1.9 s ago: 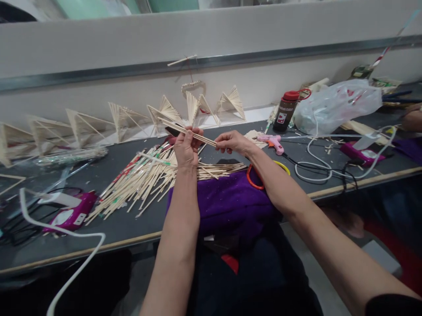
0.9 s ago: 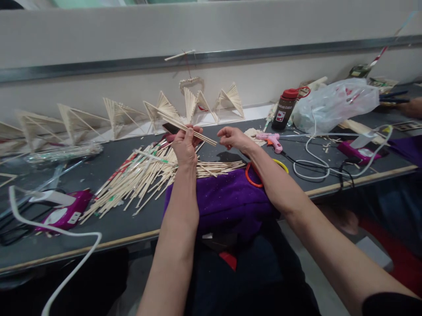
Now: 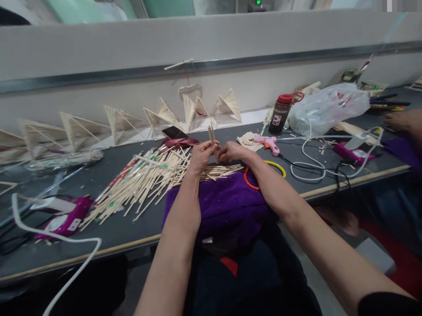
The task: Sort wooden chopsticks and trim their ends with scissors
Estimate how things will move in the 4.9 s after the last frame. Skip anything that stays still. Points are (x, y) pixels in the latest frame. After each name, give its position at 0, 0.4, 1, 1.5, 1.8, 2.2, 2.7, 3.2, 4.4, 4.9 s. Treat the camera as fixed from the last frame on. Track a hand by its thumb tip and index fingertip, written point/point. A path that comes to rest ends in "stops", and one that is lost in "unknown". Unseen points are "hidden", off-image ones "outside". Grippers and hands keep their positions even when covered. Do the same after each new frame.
small bundle of wooden chopsticks: (214, 144) (217, 145) (219, 149) (218, 152) (217, 151) (215, 152) (198, 143) (197, 144) (192, 151) (189, 157)
scissors with red and yellow handles: (252, 169) (252, 169) (252, 169) (252, 169) (252, 169) (252, 169) (252, 164) (252, 165) (222, 127) (223, 128)
left hand: (217, 145)/(219, 144) (221, 147)/(223, 146) (223, 148)/(227, 146) (222, 146)/(226, 147) (221, 145)/(226, 144) (223, 143)/(227, 145) (196, 132)/(200, 132) (194, 133)/(198, 133) (195, 142)/(201, 143) (189, 146)/(196, 145)
right hand: (223, 159)/(220, 160) (218, 137)/(214, 134) (219, 130)/(221, 135) (217, 133)/(217, 135) (216, 134)/(218, 138) (215, 133)/(217, 138) (259, 166)/(263, 164) (266, 165)/(262, 155) (223, 140)/(220, 122) (221, 142)/(221, 121)

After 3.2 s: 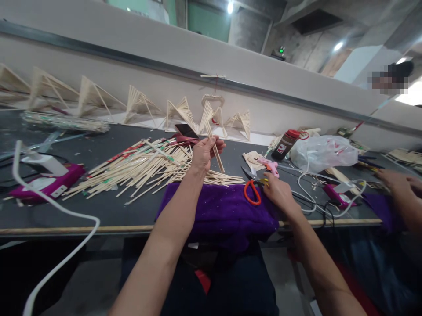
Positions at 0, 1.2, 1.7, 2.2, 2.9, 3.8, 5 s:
small bundle of wooden chopsticks: (215, 147) (211, 152) (211, 157) (209, 156) (223, 183) (208, 232) (204, 231)
scissors with red and yellow handles: (255, 182) (247, 141) (253, 142) (258, 161) (264, 185) (256, 215) (243, 214)
left hand: (216, 138)/(218, 138) (218, 145)/(220, 148) (216, 148)/(219, 149) (210, 149)/(211, 150) (231, 179)/(233, 179) (224, 224)/(226, 223) (217, 224)/(220, 224)
right hand: (268, 186)/(265, 175) (241, 151)/(241, 136) (242, 152)/(245, 135) unknown

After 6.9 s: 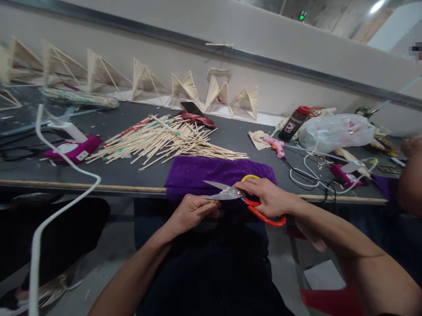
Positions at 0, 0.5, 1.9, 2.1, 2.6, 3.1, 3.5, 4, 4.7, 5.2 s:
small bundle of wooden chopsticks: (211, 204) (206, 204) (208, 191) (209, 190) (209, 191) (211, 194) (213, 195) (215, 195) (212, 193) (211, 194)
scissors with red and yellow handles: (242, 194) (242, 190) (243, 186) stops
left hand: (217, 205)/(218, 216) (213, 198)/(218, 197) (214, 190)/(216, 192) (215, 191)/(217, 195) (217, 192)/(216, 188) stops
right hand: (250, 205)/(233, 189) (248, 201)/(233, 184) (246, 202)/(234, 183) (248, 198)/(233, 182) (247, 197)/(234, 181) (244, 213)/(235, 180) (244, 214)/(235, 180) (247, 197)/(236, 180) (244, 212)/(237, 180) (245, 214)/(238, 182)

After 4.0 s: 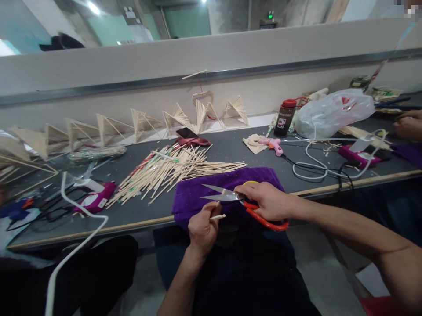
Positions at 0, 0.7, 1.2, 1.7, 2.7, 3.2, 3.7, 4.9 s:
right hand: (249, 208)/(234, 193) (245, 226)/(234, 193) (247, 227)/(236, 195) (245, 229)/(234, 195) (245, 229)/(234, 195) (244, 228)/(234, 195) (245, 228)/(234, 195) (249, 207)/(233, 195)

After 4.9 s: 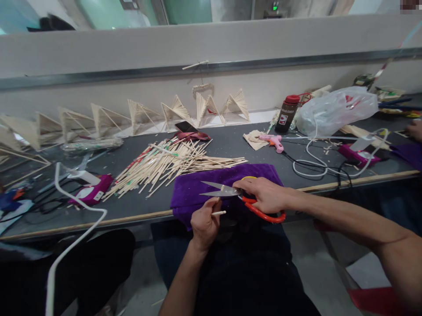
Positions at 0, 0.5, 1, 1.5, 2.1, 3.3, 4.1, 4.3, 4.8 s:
small bundle of wooden chopsticks: (217, 209) (215, 205) (213, 207) (215, 208) (217, 208) (216, 208) (218, 205) (215, 204) (202, 210)
scissors with red and yellow handles: (239, 192) (240, 191) (241, 191) (239, 193) (239, 192) (241, 194) (240, 191) (244, 190) (241, 178)
left hand: (219, 205)/(218, 201) (219, 203)/(218, 200) (217, 205)/(219, 204) (219, 205)/(220, 201) (221, 206)/(221, 203) (221, 207)/(224, 202) (223, 204)/(222, 201) (220, 202)/(220, 202) (201, 194)/(210, 195)
right hand: (248, 204)/(233, 191) (244, 216)/(233, 186) (246, 218)/(234, 187) (244, 221)/(233, 190) (247, 206)/(234, 192) (246, 220)/(235, 190) (247, 203)/(236, 190) (250, 196)/(240, 189) (240, 193)/(236, 171)

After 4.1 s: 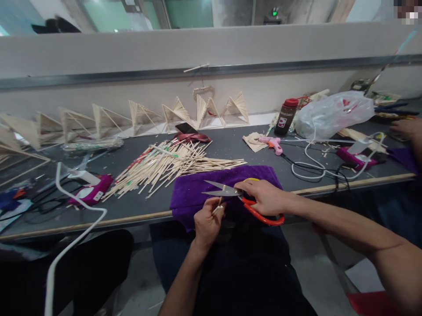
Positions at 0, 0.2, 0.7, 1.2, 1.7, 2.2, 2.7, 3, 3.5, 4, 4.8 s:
small bundle of wooden chopsticks: (218, 205) (214, 204) (202, 211) (215, 211) (216, 212) (220, 213) (233, 204) (247, 170) (269, 140) (261, 142) (258, 145)
scissors with red and yellow handles: (239, 192) (243, 191) (238, 180) (221, 183) stops
left hand: (222, 205)/(221, 202) (219, 203)/(220, 203) (200, 195)/(210, 196) (221, 193)/(226, 199) (226, 196)/(230, 203) (231, 200)/(233, 204) (244, 197)/(245, 203) (266, 175)/(263, 168) (275, 144)/(271, 145) (268, 145)/(266, 144) (264, 150)/(263, 153)
right hand: (247, 204)/(235, 191) (249, 197)/(239, 190) (240, 194)/(235, 172) (243, 154)/(237, 157) (245, 156)/(242, 155) (316, 141)/(312, 143) (246, 198)/(234, 191) (249, 164)/(245, 166) (269, 130)/(269, 134) (258, 132)/(259, 135) (260, 133)/(257, 137)

